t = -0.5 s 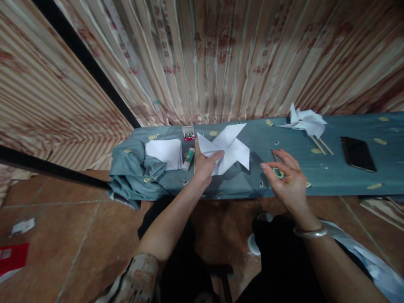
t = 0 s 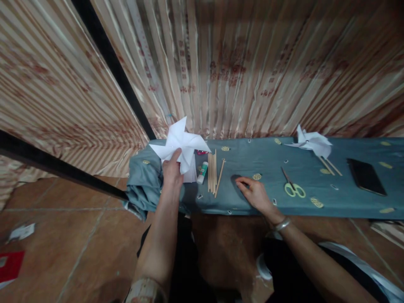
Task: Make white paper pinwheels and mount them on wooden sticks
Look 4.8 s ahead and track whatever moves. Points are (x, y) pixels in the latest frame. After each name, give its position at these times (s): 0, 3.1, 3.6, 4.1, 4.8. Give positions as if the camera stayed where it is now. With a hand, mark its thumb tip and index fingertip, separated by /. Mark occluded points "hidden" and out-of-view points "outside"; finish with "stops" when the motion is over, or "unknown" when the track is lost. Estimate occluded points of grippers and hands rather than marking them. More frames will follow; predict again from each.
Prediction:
white paper pinwheel: (181, 146) (183, 150) (180, 149) (182, 150) (220, 156)
left hand: (182, 149)/(178, 149) (183, 152)/(180, 150) (179, 152)/(177, 149) (182, 152)/(180, 152) (220, 158)/(216, 158)

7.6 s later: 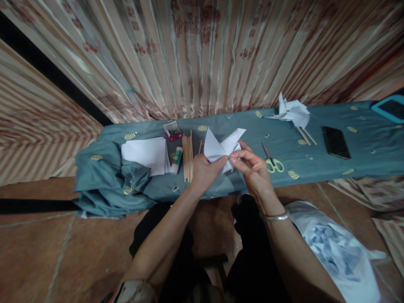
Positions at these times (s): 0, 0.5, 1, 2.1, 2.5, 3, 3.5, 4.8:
white paper pinwheel: (226, 152) (226, 153) (226, 153) (227, 154) (228, 156) (230, 158) (232, 161) (236, 169)
small metal thumbtack: (229, 157) (228, 157) (228, 157) (231, 160) (233, 161) (233, 163) (234, 165) (236, 172)
left hand: (227, 157)/(226, 159) (227, 157)/(226, 159) (226, 157)/(226, 159) (229, 160)/(226, 161) (232, 163)/(228, 163) (234, 165)/(229, 162) (235, 166)/(229, 162) (238, 174)/(233, 169)
right hand: (230, 159)/(231, 158) (230, 160)/(232, 158) (230, 160)/(232, 158) (231, 161)/(232, 160) (233, 163)/(234, 162) (234, 165)/(237, 163) (235, 166)/(245, 159) (238, 175)/(237, 170)

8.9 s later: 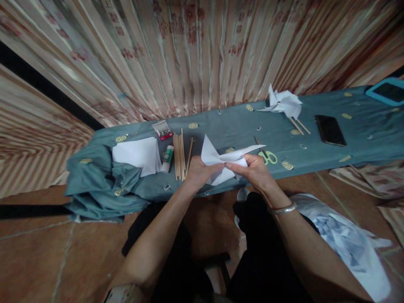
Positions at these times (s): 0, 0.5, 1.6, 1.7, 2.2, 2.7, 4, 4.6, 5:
white paper pinwheel: (224, 162) (222, 163) (219, 163) (219, 164) (223, 169) (213, 159) (230, 166) (235, 168) (238, 169)
wooden stick: (189, 157) (189, 157) (189, 157) (189, 157) (189, 157) (189, 157) (198, 151) (213, 162) (214, 165)
small metal thumbtack: (225, 164) (223, 166) (220, 165) (220, 166) (225, 171) (214, 161) (232, 167) hidden hidden
left hand: (226, 165)/(221, 162) (223, 167)/(220, 163) (222, 166)/(217, 166) (223, 168)/(218, 166) (230, 172)/(220, 167) (214, 164)/(208, 161) (202, 153)/(204, 148) (219, 164)/(218, 164) (219, 164)/(219, 166)
right hand: (225, 165)/(225, 161) (223, 166)/(223, 163) (220, 166)/(222, 163) (221, 167)/(222, 164) (228, 175)/(225, 168) (215, 165)/(215, 158) (234, 167)/(231, 165) (244, 168)/(237, 165) (246, 169)/(240, 163)

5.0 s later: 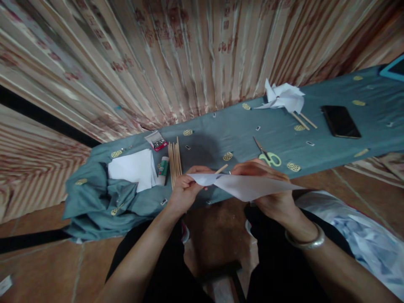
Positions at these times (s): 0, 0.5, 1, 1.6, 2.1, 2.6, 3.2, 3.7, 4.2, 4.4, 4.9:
white paper pinwheel: (232, 184) (235, 185) (234, 186) (233, 185) (231, 183) (230, 183) (231, 185) (231, 185) (230, 184) (225, 180) (226, 177)
wooden stick: (208, 178) (212, 179) (212, 181) (212, 181) (212, 181) (210, 181) (211, 181) (210, 182) (210, 182) (199, 189) (203, 187)
left hand: (213, 178)/(214, 178) (215, 179)/(218, 180) (215, 182)/(219, 178) (216, 182)/(219, 179) (217, 183)/(217, 189) (216, 183)/(219, 181) (214, 183)/(218, 178) (215, 183)/(217, 179) (215, 184)/(217, 182) (217, 184)/(217, 185) (221, 185)/(219, 184)
right hand: (241, 184)/(234, 178) (239, 182)/(234, 178) (240, 182)/(232, 179) (238, 183)/(234, 179) (234, 183)/(231, 179) (238, 180)/(232, 179) (240, 183)/(232, 180) (238, 184)/(232, 180) (235, 182)/(232, 180) (233, 178)/(234, 179) (228, 176)/(228, 172)

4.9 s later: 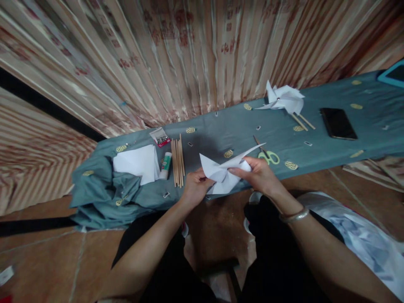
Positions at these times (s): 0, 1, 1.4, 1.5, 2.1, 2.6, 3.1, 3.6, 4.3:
white paper pinwheel: (226, 171) (226, 165) (225, 167) (225, 167) (210, 176) (209, 174) stops
wooden stick: (205, 180) (211, 181) (212, 184) (215, 187) (210, 209) (210, 204) stops
left hand: (221, 178)/(219, 179) (212, 183)/(214, 183) (215, 185)/(216, 188) (218, 189)/(219, 189) (215, 203)/(217, 202) (214, 199)/(216, 198) stops
right hand: (229, 170)/(228, 167) (227, 167)/(229, 164) (226, 167)/(228, 165) (226, 169)/(227, 166) (212, 177)/(215, 174) (211, 174)/(214, 167) (209, 177)/(214, 169) stops

